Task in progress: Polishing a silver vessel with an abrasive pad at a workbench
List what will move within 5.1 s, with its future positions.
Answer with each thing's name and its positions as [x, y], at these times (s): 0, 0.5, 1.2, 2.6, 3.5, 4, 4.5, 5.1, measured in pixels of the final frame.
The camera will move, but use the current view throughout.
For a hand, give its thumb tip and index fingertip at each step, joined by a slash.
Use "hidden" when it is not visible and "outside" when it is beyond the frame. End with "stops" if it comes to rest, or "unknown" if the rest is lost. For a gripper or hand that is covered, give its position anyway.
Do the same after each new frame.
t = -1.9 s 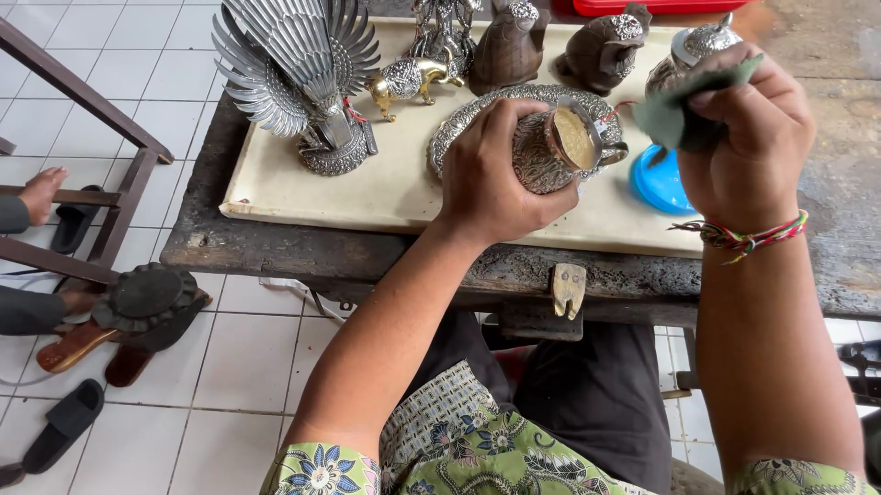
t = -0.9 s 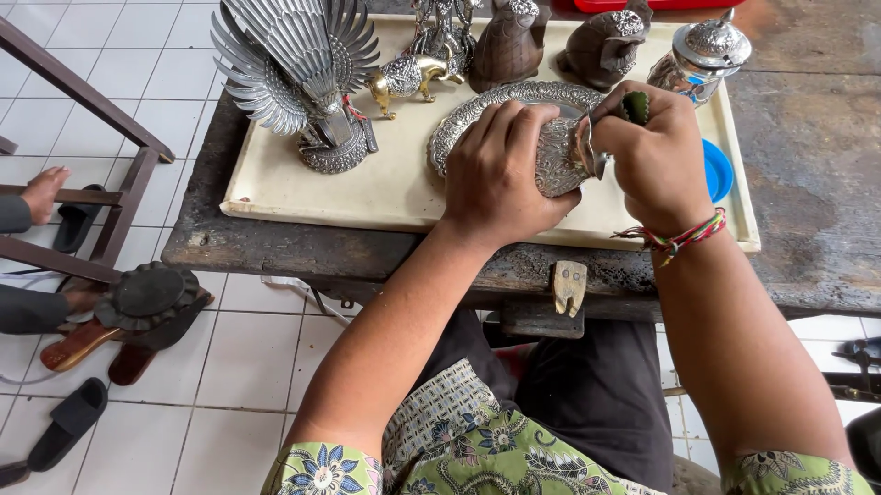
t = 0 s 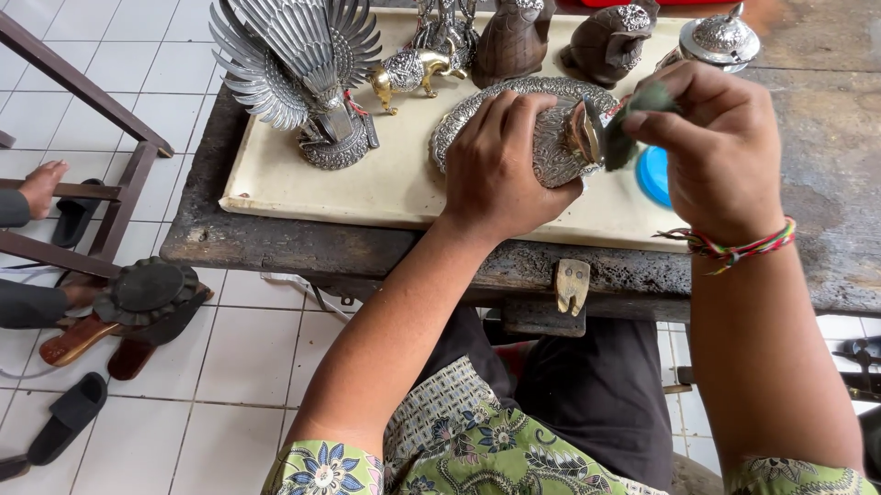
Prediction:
green abrasive pad: [633, 121] [618, 146] [616, 128] [615, 153] [622, 150] [610, 162] [615, 144] [596, 141]
left hand: [575, 168]/[551, 104] [577, 166]/[551, 107] [571, 155]/[559, 108] [601, 163]/[563, 111] [602, 163]/[571, 116] [608, 157]/[568, 110] [590, 156]/[566, 112] [579, 160]/[540, 94]
right hand: [627, 121]/[645, 114] [632, 136]/[623, 111] [599, 126]/[630, 150] [608, 132]/[610, 136] [603, 137]/[604, 130] [596, 139]/[595, 132] [606, 133]/[600, 123] [599, 116]/[599, 113]

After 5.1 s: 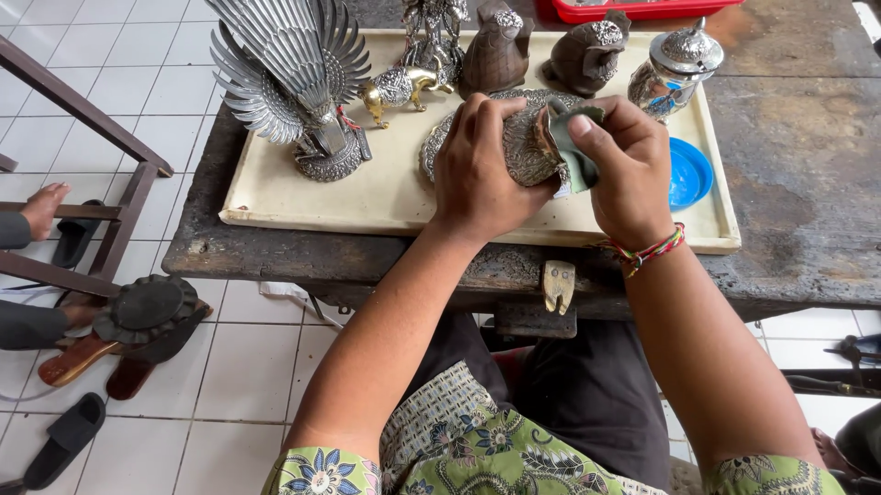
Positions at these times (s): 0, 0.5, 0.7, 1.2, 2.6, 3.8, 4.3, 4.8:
small embossed silver vessel: [530, 147] [542, 158] stops
green abrasive pad: [574, 147] [587, 136] [589, 135] [584, 135] [587, 137] [585, 157] [587, 150] [583, 157]
left hand: [559, 166]/[519, 105] [558, 183]/[537, 120] [553, 189]/[537, 125] [562, 186]/[542, 124] [582, 179]/[540, 125] [579, 167]/[543, 121] stops
right hand: [575, 124]/[575, 122] [577, 127]/[581, 135] [583, 129]/[603, 150] [578, 131]/[580, 132] [577, 138]/[581, 146] [577, 140]/[582, 133] [585, 141]/[579, 137] [582, 137]/[586, 139]

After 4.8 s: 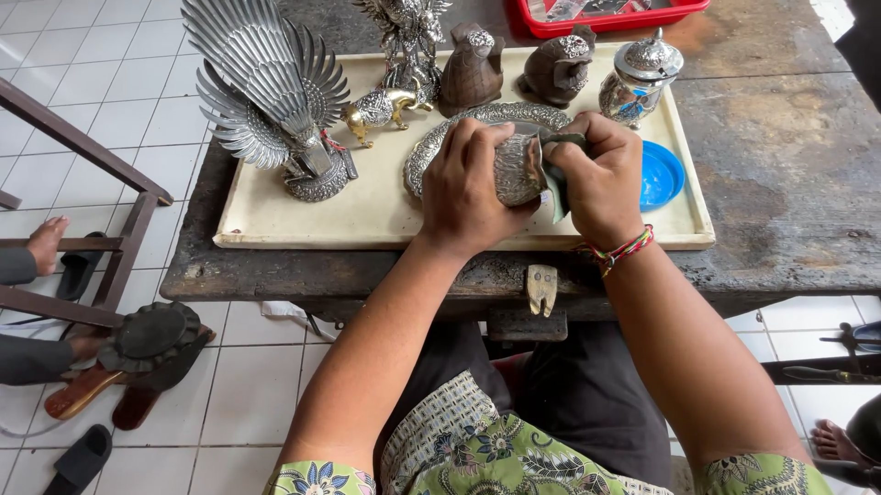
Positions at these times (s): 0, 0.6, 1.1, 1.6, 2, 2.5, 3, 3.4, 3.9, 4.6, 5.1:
green abrasive pad: [557, 165] [561, 161] [559, 166] [552, 172] [553, 169] [556, 179] [554, 175] [553, 172] [556, 169] [551, 165] [559, 192]
right hand: [555, 147]/[558, 148] [560, 148]/[567, 159] [557, 147]/[556, 148] [546, 139]/[547, 141] [544, 144]/[545, 140] [550, 153]/[545, 149] [551, 147]/[551, 147] [544, 135]/[545, 132] [544, 147]/[550, 145] [537, 143]/[548, 150] [547, 159]/[544, 153]

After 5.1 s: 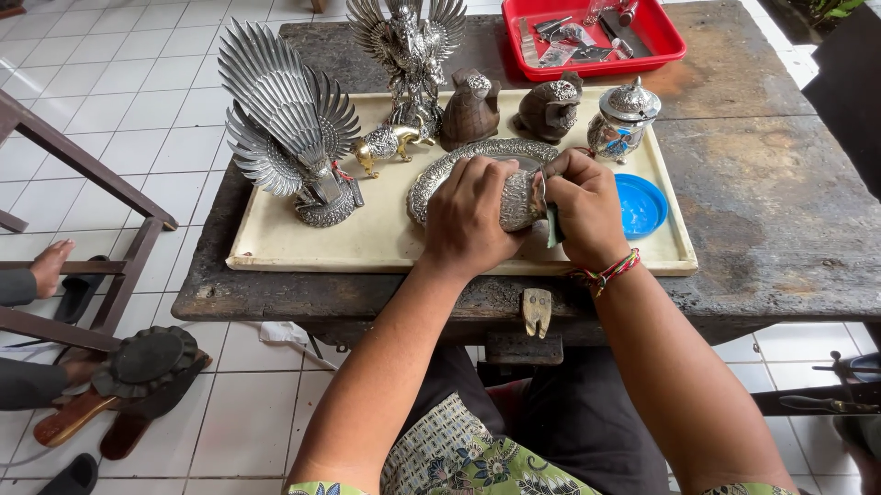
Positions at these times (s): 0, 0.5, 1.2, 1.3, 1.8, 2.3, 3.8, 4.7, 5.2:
small embossed silver vessel: [518, 198] [517, 197] [519, 198] [519, 198] [514, 196] [514, 195] [505, 192] [507, 195] [500, 191]
green abrasive pad: [552, 220] [550, 220] [554, 227] [556, 228] [548, 222] [548, 218] [547, 186] [547, 176] [530, 186]
left hand: [528, 204]/[516, 168] [511, 199]/[515, 167] [503, 205]/[517, 169] [500, 205]/[515, 168] [507, 200]/[506, 168] [510, 196]/[506, 168] [535, 213]/[498, 164] [532, 222]/[511, 161] [520, 212]/[508, 155]
right hand: [540, 190]/[538, 185] [547, 186]/[543, 182] [544, 188]/[541, 185] [543, 191]/[536, 183] [536, 183]/[536, 179] [535, 180]/[535, 177] [532, 165]/[544, 169] [530, 165]/[544, 169] [525, 165]/[536, 167]

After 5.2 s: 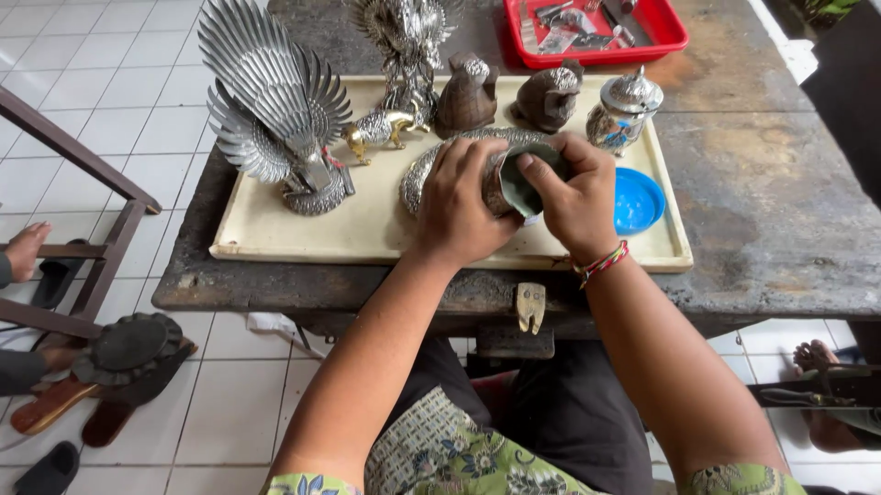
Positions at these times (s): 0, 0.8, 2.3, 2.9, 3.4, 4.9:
left hand: [516, 205]/[506, 146] [520, 195]/[504, 159] [499, 178]/[493, 150] [506, 173]/[498, 151] [496, 190]/[490, 146] [512, 186]/[495, 148]
right hand: [522, 157]/[534, 159] [537, 173]/[533, 168] [525, 165]/[522, 164] [515, 169]/[518, 167] [510, 170]/[512, 159] [540, 166]/[534, 151]

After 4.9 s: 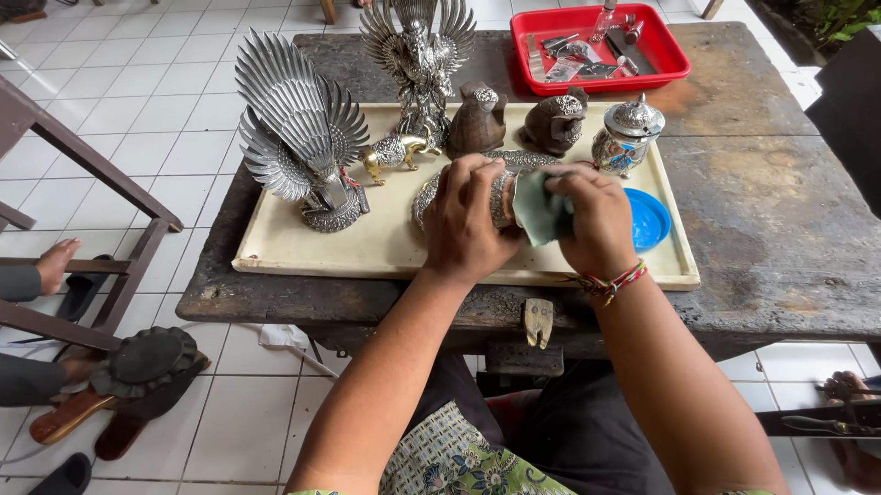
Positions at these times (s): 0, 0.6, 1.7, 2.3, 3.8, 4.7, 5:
small embossed silver vessel: [501, 199] [507, 198] [510, 201] [513, 204] [503, 218] [516, 220] [518, 220]
green abrasive pad: [541, 206] [617, 194] [615, 206] [615, 218] [523, 207] [539, 222] [537, 224]
left hand: [521, 205]/[505, 168] [518, 211]/[498, 166] [519, 217]/[505, 172] [519, 220]/[508, 174] [515, 207]/[504, 180] [515, 197]/[513, 185] [512, 199]/[516, 189]
right hand: [549, 186]/[544, 171] [637, 174]/[621, 162] [588, 226]/[621, 200] [609, 220]/[611, 213] [552, 230]/[521, 211] [533, 220]/[538, 221] [533, 206]/[543, 225]

